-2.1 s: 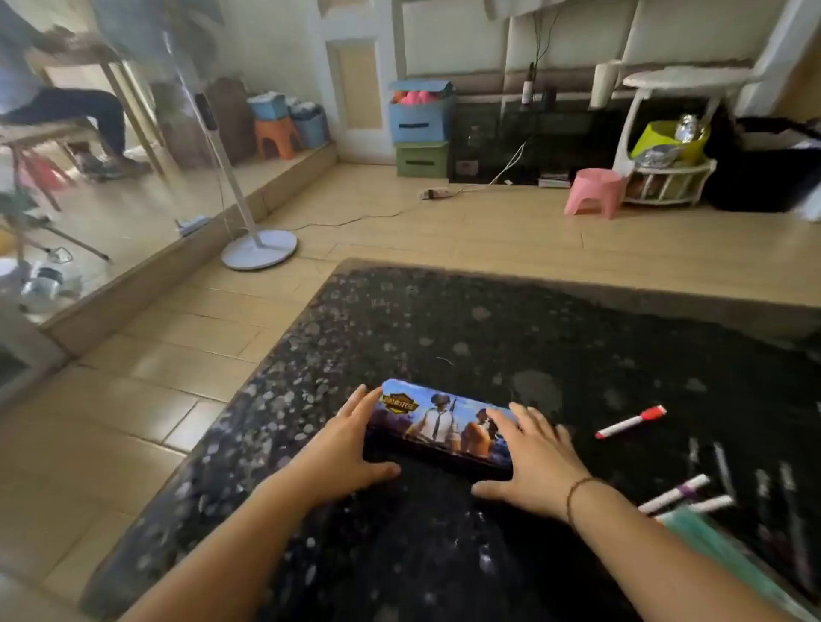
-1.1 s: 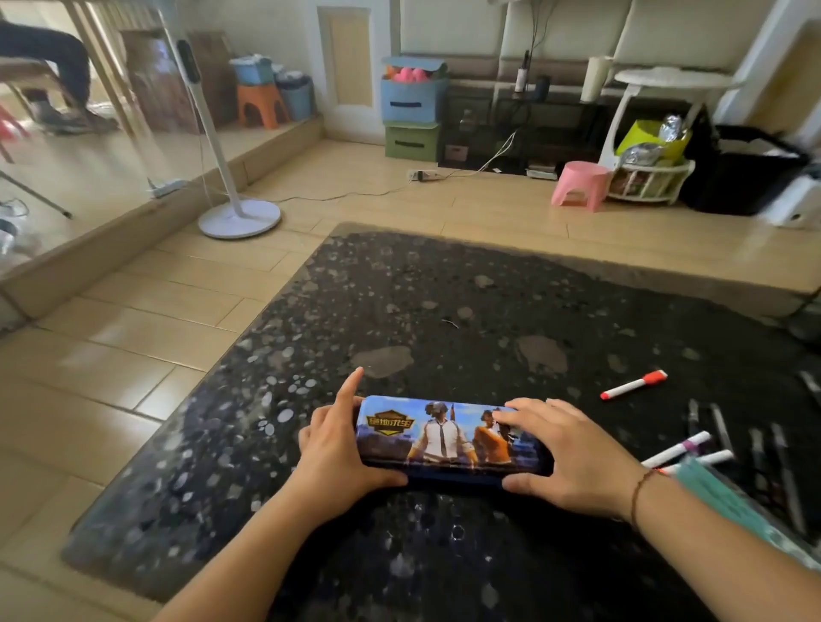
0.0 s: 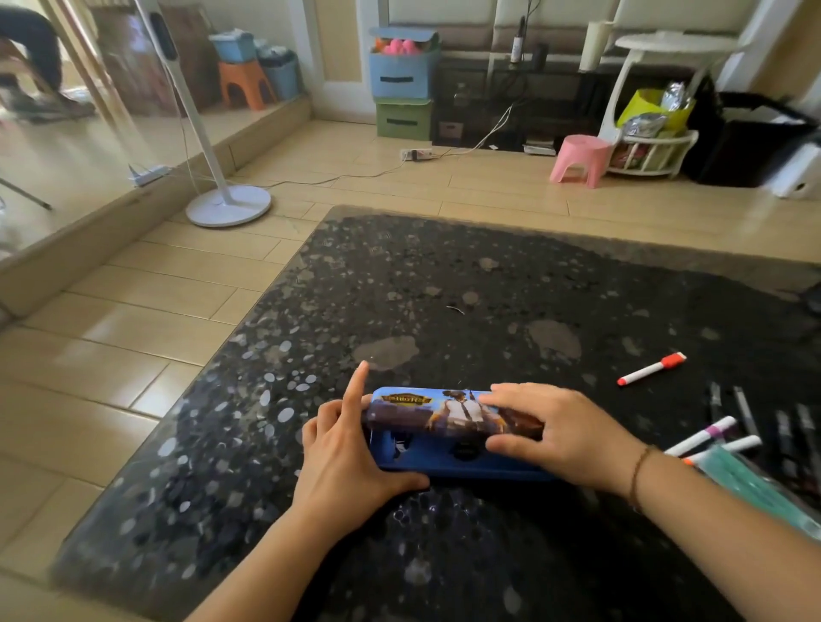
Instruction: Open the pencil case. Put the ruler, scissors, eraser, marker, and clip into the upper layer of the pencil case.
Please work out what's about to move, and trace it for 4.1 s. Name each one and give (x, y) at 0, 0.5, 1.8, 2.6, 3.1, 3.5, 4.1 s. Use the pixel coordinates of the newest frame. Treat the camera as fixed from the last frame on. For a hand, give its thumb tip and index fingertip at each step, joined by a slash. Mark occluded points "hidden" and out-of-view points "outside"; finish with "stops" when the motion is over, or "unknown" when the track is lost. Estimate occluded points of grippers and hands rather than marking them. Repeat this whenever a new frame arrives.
blue tin pencil case with printed lid: (455, 433) (461, 405) (466, 368) (466, 368) (466, 368) (473, 377) (450, 371)
blue inner tray: (449, 454) (449, 454) (515, 486) (516, 465) (518, 465) (496, 478) (496, 478)
green ruler in plastic sleeve: (759, 490) (759, 490) (759, 490) (783, 516) (791, 512) (599, 367) (456, 390)
left hand: (433, 482)/(361, 355) (433, 475)/(366, 359) (420, 411)/(425, 361) (528, 449)/(502, 389) (545, 467)/(509, 415) (409, 386)/(398, 357) (399, 385)/(394, 369)
right hand: (489, 442)/(476, 399) (492, 356)/(491, 332) (516, 515)/(549, 482) outside (817, 546)/(820, 528) (654, 372)/(631, 364) (463, 381)/(455, 363)

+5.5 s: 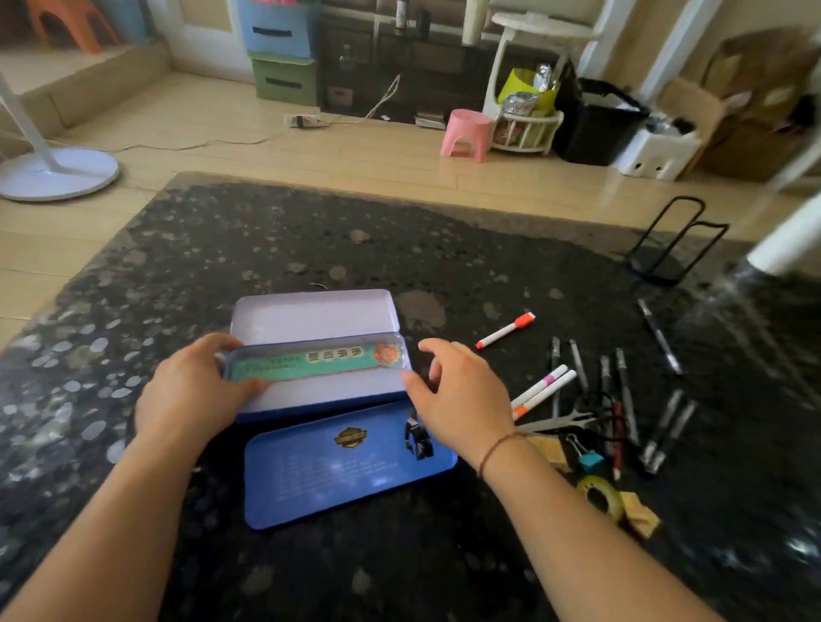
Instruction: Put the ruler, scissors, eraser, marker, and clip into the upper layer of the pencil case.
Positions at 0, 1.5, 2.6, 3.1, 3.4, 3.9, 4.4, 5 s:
blue tin pencil case with printed lid: (318, 353) (315, 348) (315, 348) (335, 354) (363, 371) (386, 388) stops
green ruler in plastic sleeve: (318, 359) (409, 405) stops
black-handled scissors: (580, 421) (341, 339) (270, 377) (302, 384) (333, 422) (333, 422) (333, 422) (353, 427)
yellow pack of erasers: (549, 451) hidden hidden (537, 454) (545, 454) (398, 439) (398, 435) (381, 445)
left hand: (264, 383)/(240, 352) (312, 348)/(323, 332) (318, 388)/(277, 337) (337, 412)/(301, 341) (360, 435)/(329, 354) (376, 461)/(363, 377) (377, 433)/(365, 376) (361, 423)/(365, 367)
right hand: (404, 364)/(414, 339) (421, 301)/(421, 300) (335, 354)/(342, 349) (536, 484)/(522, 432) (539, 480)/(526, 428) (419, 443)/(399, 425) (417, 437)/(396, 421) (424, 438)/(388, 433)

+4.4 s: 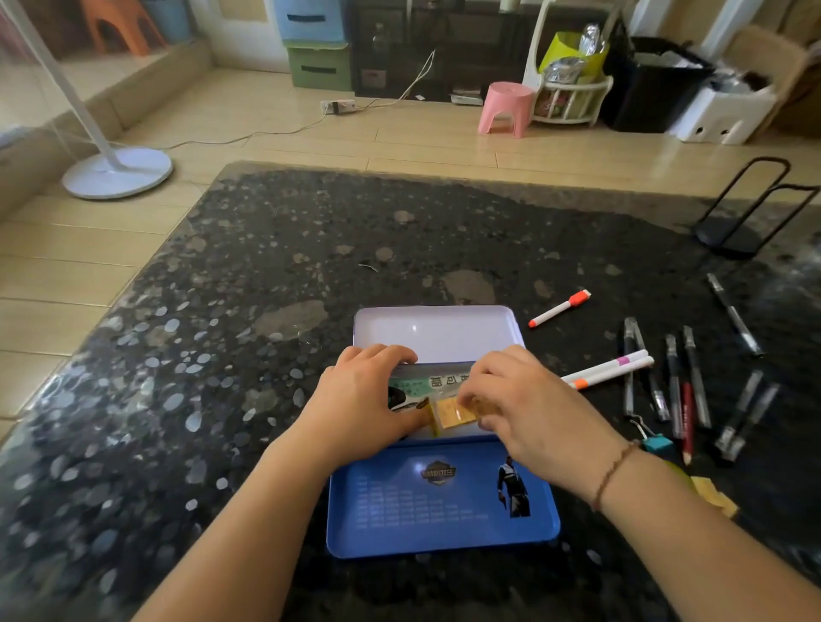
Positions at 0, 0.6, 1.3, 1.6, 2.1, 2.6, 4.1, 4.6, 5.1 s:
blue tin pencil case with printed lid: (439, 368) (443, 368) (446, 370) (451, 372) (463, 373) (467, 371) (435, 373) (443, 371) (443, 371)
black-handled scissors: (404, 401) (413, 401) (424, 400) (431, 399) stops
yellow pack of erasers: (452, 412) (434, 423) (443, 425) stops
white marker with purple band: (605, 365) (605, 365) (605, 365) (605, 365) (605, 365) (595, 379) (415, 371) (428, 366) (428, 366)
white marker with orange band: (611, 373) (611, 373) (611, 373) (611, 373) (611, 373) (599, 386) (465, 335) (431, 378) (448, 378)
left hand: (431, 409)/(417, 354) (415, 400)/(416, 346) (410, 404)/(419, 350) (396, 405)/(415, 346) (442, 449)/(440, 344) (467, 450)/(451, 346) (383, 367)/(377, 353) (390, 364)/(385, 356) (414, 371)/(410, 360)
right hand: (472, 414)/(451, 397) (478, 416)/(441, 410) (466, 447)/(458, 419) (534, 429)/(529, 405) (652, 499)/(650, 445) (610, 388)/(595, 361) (468, 340)/(462, 331) (455, 383)/(451, 374) (494, 372)/(500, 367)

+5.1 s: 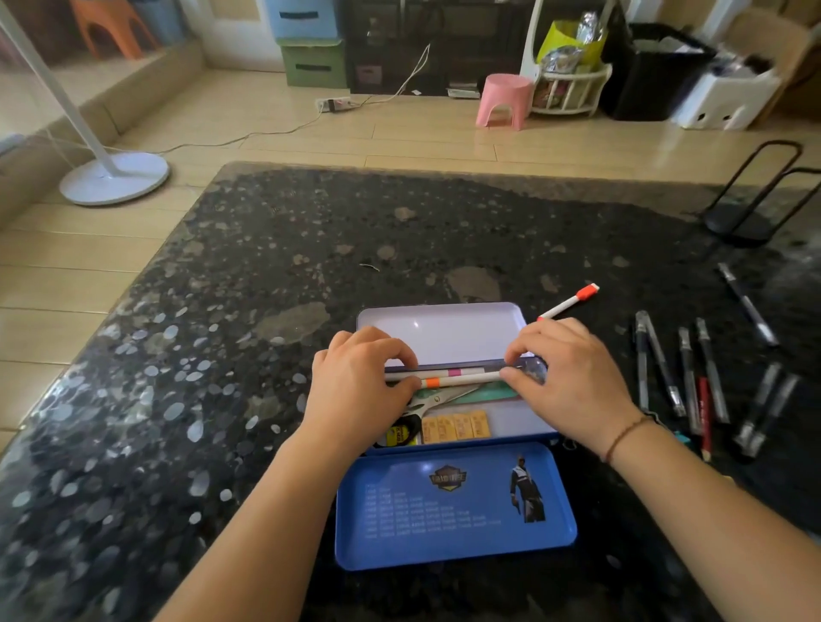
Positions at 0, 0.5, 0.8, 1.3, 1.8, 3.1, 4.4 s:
white marker with orange band: (455, 380) (462, 378) (468, 378) (472, 378) (451, 381) (484, 373) (484, 373)
white marker with red cap: (568, 303) (560, 309) (562, 308) (489, 367) (486, 363) (439, 389) (474, 384)
left hand: (420, 373)/(416, 361) (437, 383)/(431, 378) (451, 398)/(448, 387) (446, 397)/(450, 387) (432, 387)/(444, 375) (393, 387)/(400, 384) (515, 436)/(494, 335)
right hand: (503, 371)/(509, 366) (570, 310)/(548, 286) (579, 306)/(571, 305) (511, 372)/(498, 358) (504, 365)/(499, 352) (470, 394)/(464, 378) (608, 445)/(610, 415)

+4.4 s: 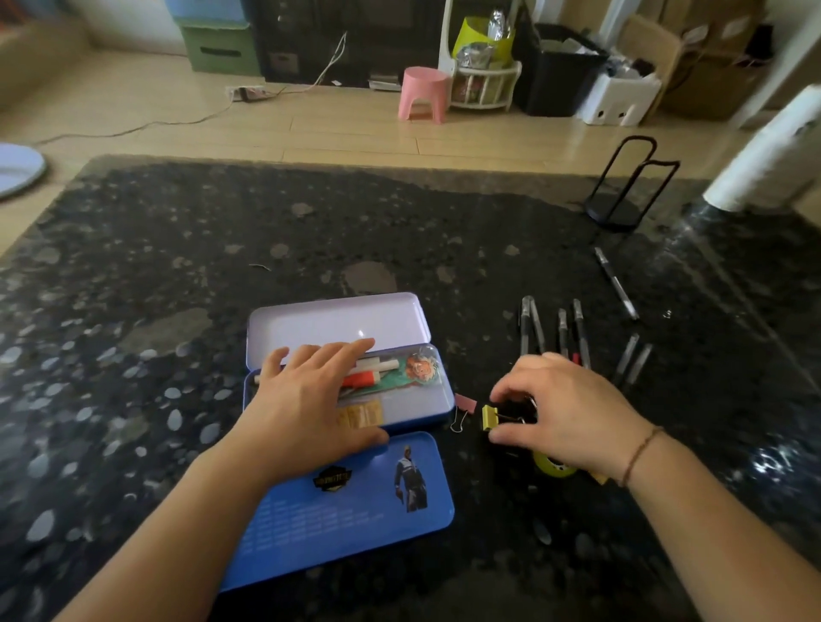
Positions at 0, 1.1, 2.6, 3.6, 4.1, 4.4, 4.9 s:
yellow binder clip: (494, 417) (400, 401) (429, 372) stops
pink binder clip: (464, 408) (464, 408) (464, 408) (452, 381) (441, 395) (435, 403) (447, 406)
right hand: (482, 426)/(487, 397) (385, 393)/(396, 382) (511, 328)/(492, 317) (450, 394)/(444, 384) (432, 399)/(437, 396) (422, 394)/(413, 385) (534, 377)/(516, 365)

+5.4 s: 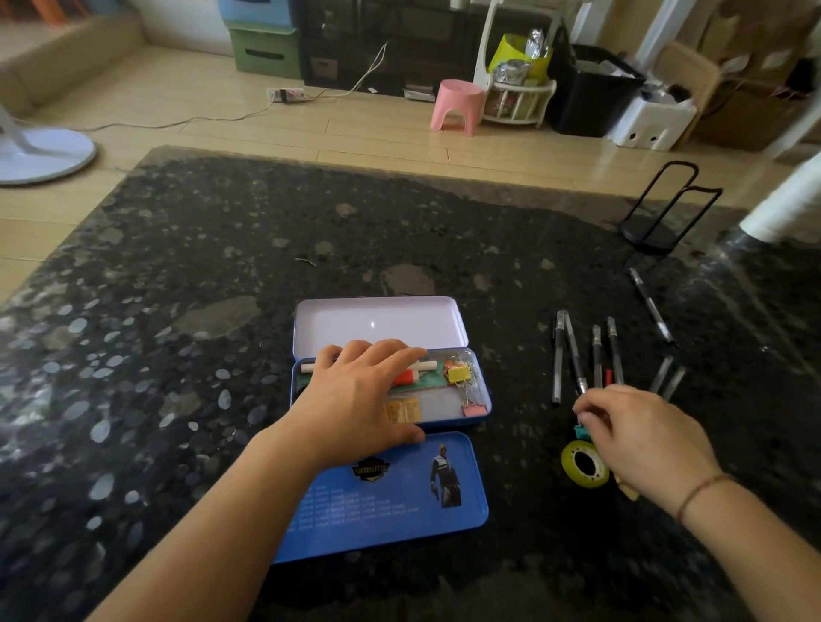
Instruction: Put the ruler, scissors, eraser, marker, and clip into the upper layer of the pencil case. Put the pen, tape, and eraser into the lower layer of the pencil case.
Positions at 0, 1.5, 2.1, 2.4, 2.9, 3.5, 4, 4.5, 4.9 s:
blue inner tray: (381, 496) (381, 496) (381, 496) (381, 496) (368, 500) (367, 518) (396, 513) (441, 521) (461, 514)
teal binder clip: (584, 430) (431, 377) (446, 381) stops
black gel pen with clear barrel: (558, 358) (558, 358) (558, 358) (558, 358) (558, 358) (558, 358) (560, 358) (525, 355) (477, 516)
left hand: (431, 427)/(430, 341) (432, 420)/(421, 329) (443, 431)/(431, 333) (405, 451)/(392, 347) (326, 481)/(291, 400) (260, 526)/(220, 557) (299, 520)/(265, 545) (353, 442)/(312, 454) (477, 591)/(474, 452)
right hand: (573, 409)/(562, 404) (439, 381)/(444, 366) (613, 440)/(605, 414) (582, 510)/(568, 425) (493, 487)/(507, 475) (463, 482)/(480, 501) (536, 398)/(555, 419) (531, 395)/(545, 416) (535, 434)/(555, 447)

